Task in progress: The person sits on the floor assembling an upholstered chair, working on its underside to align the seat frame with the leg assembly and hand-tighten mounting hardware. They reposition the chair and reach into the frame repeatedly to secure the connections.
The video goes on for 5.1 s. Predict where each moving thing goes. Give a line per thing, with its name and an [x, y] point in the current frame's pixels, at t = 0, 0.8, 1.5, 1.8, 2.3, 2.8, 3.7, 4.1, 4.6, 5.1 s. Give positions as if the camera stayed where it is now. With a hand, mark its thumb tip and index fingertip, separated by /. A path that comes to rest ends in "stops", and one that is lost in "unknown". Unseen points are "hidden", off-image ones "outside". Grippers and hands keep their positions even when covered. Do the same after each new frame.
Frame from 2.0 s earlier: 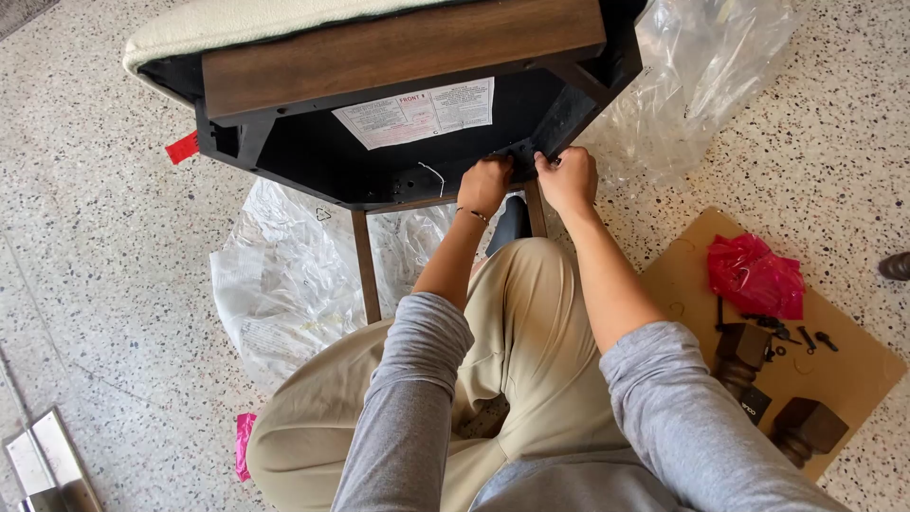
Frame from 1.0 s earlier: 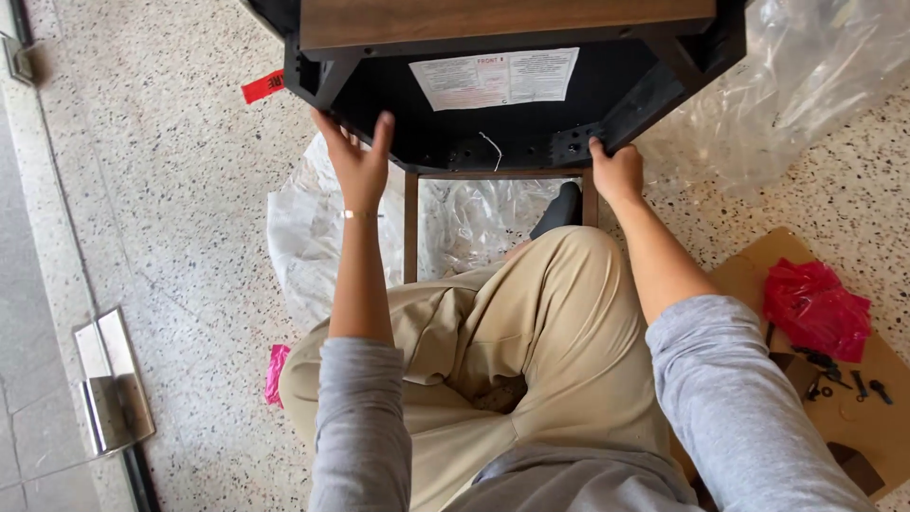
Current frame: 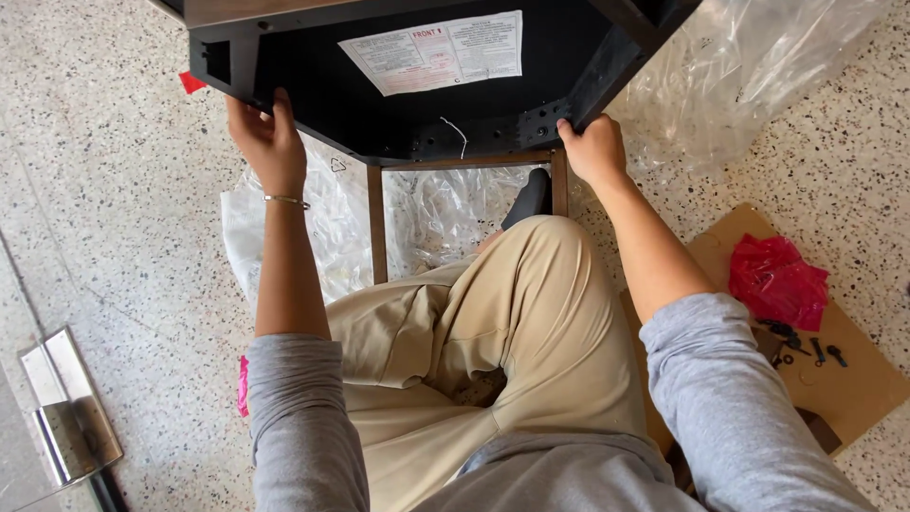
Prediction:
upholstered chair seat with black underside: [434, 54] [444, 60] [453, 61] [458, 67] [450, 63] [441, 67] [504, 61] [464, 49] [478, 36] [457, 32]
left hand: [280, 93]/[260, 73] [292, 90]/[267, 63] [297, 81]/[253, 53] [298, 91]/[238, 61] [519, 147]/[513, 135] [550, 125]/[549, 122] [372, 121]/[320, 103] [315, 80]/[241, 45] [321, 91]/[293, 69] [306, 101]/[274, 71]
right hand: [562, 128]/[573, 132] [576, 114]/[587, 114] [578, 126]/[584, 132] [579, 126]/[588, 127] [579, 121]/[585, 118] [579, 113]/[583, 116] [600, 119]/[607, 130] [431, 143]/[447, 160] [394, 133]/[409, 141] [378, 148]/[398, 150]

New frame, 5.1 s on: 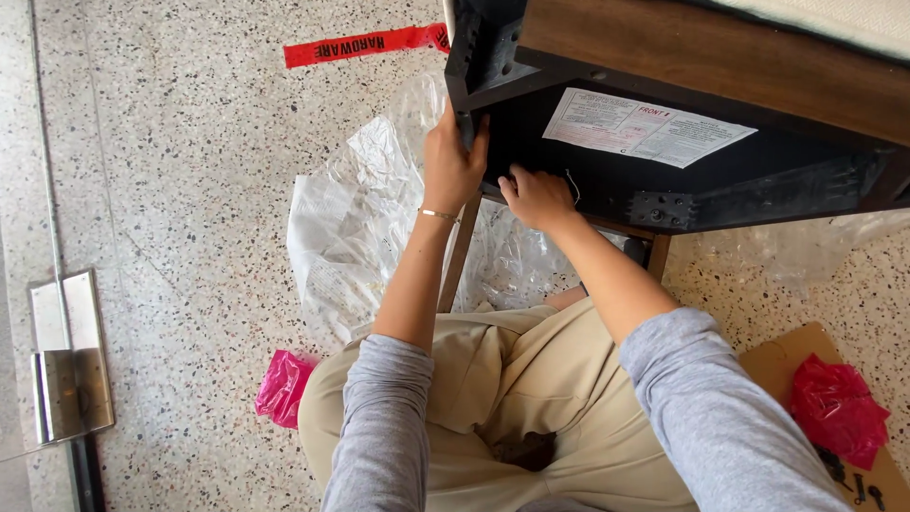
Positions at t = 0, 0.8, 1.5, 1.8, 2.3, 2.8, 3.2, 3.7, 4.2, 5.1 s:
upholstered chair seat with black underside: [654, 100] [662, 97] [674, 108] [671, 111] [672, 114] [674, 115] [673, 113] [694, 103] [685, 106] [671, 121]
left hand: [484, 125]/[465, 86] [485, 126]/[465, 87] [483, 136]/[467, 101] [489, 141]/[470, 101] [490, 139]/[472, 97] [492, 136]/[473, 91] [493, 136]/[478, 91] [499, 131]/[483, 85] [506, 115]/[480, 60] [494, 104]/[476, 51]
right hand: [501, 180]/[515, 185] [504, 172]/[512, 178] [502, 187]/[513, 189] [511, 183]/[518, 191] [508, 183]/[522, 196] [513, 181]/[523, 191] [510, 181]/[527, 196] [511, 176]/[527, 180] [521, 183]/[523, 168] [606, 233]/[620, 246]

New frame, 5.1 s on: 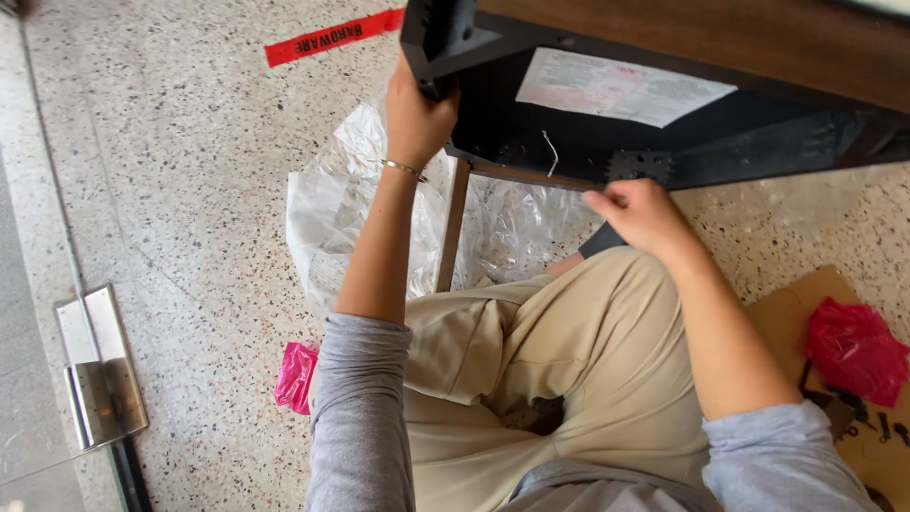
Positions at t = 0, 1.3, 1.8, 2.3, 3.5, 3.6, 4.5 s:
upholstered chair seat with black underside: [633, 74] [556, 118] [558, 115] [562, 81] [559, 68] [556, 61] [558, 75]
left hand: [454, 79]/[427, 27] [410, 64]/[391, 46] [430, 100]/[385, 80] [562, 188]/[551, 175] [629, 190]/[624, 145] [611, 178]/[602, 153] [415, 51]/[390, 28]
right hand: [587, 200]/[604, 212] [714, 140]/[726, 140] [705, 135]/[720, 135] [707, 133]/[714, 133] [702, 134]/[721, 119] [700, 135]/[718, 121] [698, 126]/[702, 128]

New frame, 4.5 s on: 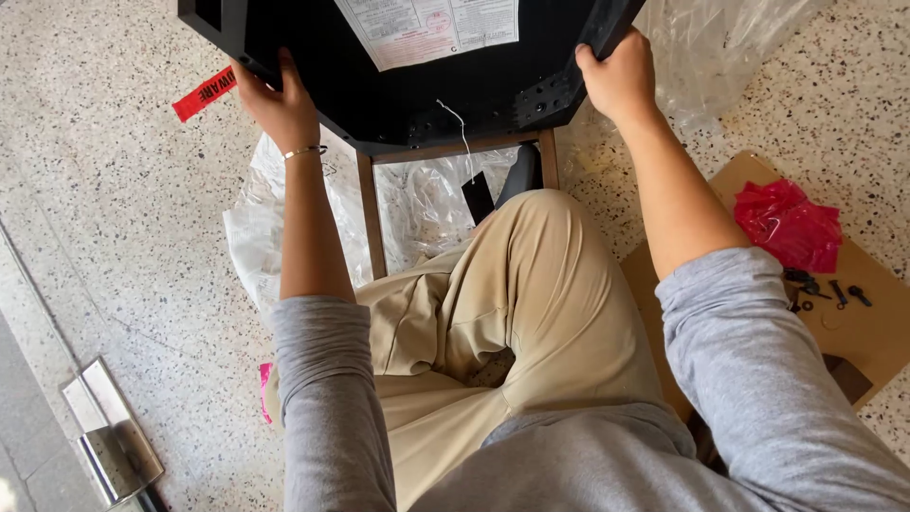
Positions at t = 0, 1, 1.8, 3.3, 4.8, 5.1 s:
upholstered chair seat with black underside: [427, 37] outside outside outside outside outside
left hand: [283, 50]/[249, 33] [289, 26]/[256, 3] [294, 13]/outside [301, 25]/outside [316, 41]/outside [315, 47]/[266, 5]
right hand: [581, 51]/[587, 52] [573, 44]/[576, 41] [579, 47]/[581, 47] [567, 114]/[599, 131] [535, 112]/[550, 115] [550, 110]/[554, 112]

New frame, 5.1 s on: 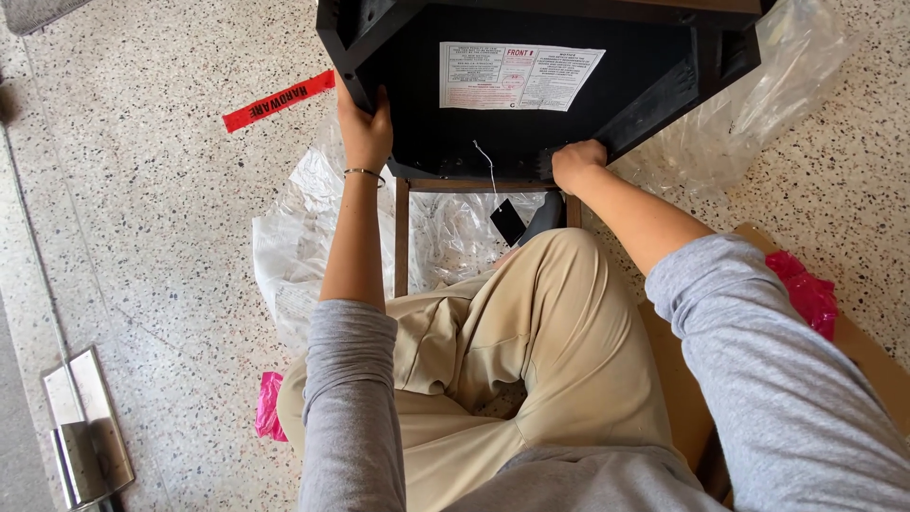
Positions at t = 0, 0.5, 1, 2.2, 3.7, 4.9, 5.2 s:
upholstered chair seat with black underside: [520, 71] [517, 79] [511, 83] [504, 90] [525, 103] [535, 114] [525, 109]
left hand: [381, 92]/[348, 52] [382, 99]/[348, 63] [377, 109]/[360, 90] [376, 118]/[360, 116] [382, 100]/[365, 102] [384, 128]/[369, 125] [385, 121]/[367, 119]
right hand: [570, 172]/[572, 174] [573, 174]/[575, 176] [571, 167]/[571, 159] [559, 181]/[558, 178] [572, 189]/[577, 191] [444, 186]/[455, 185] [425, 182]/[433, 174]

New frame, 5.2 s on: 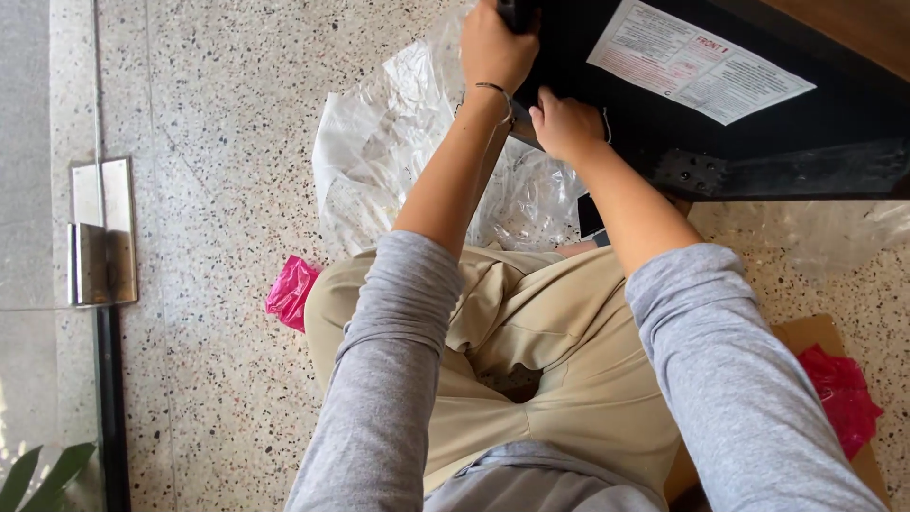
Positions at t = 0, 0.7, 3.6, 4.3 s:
upholstered chair seat with black underside: [694, 65] [736, 68] [709, 90] [684, 83]
black bolt with blue tip: hidden [715, 112] [808, 105] [695, 122]
left hand: [531, 17]/[511, 6] [537, 24]/[530, 12] unknown
right hand: [532, 110]/[543, 105] [890, 27]/[778, 30] [846, 27]/[810, 97] [824, 22]/[743, 86]

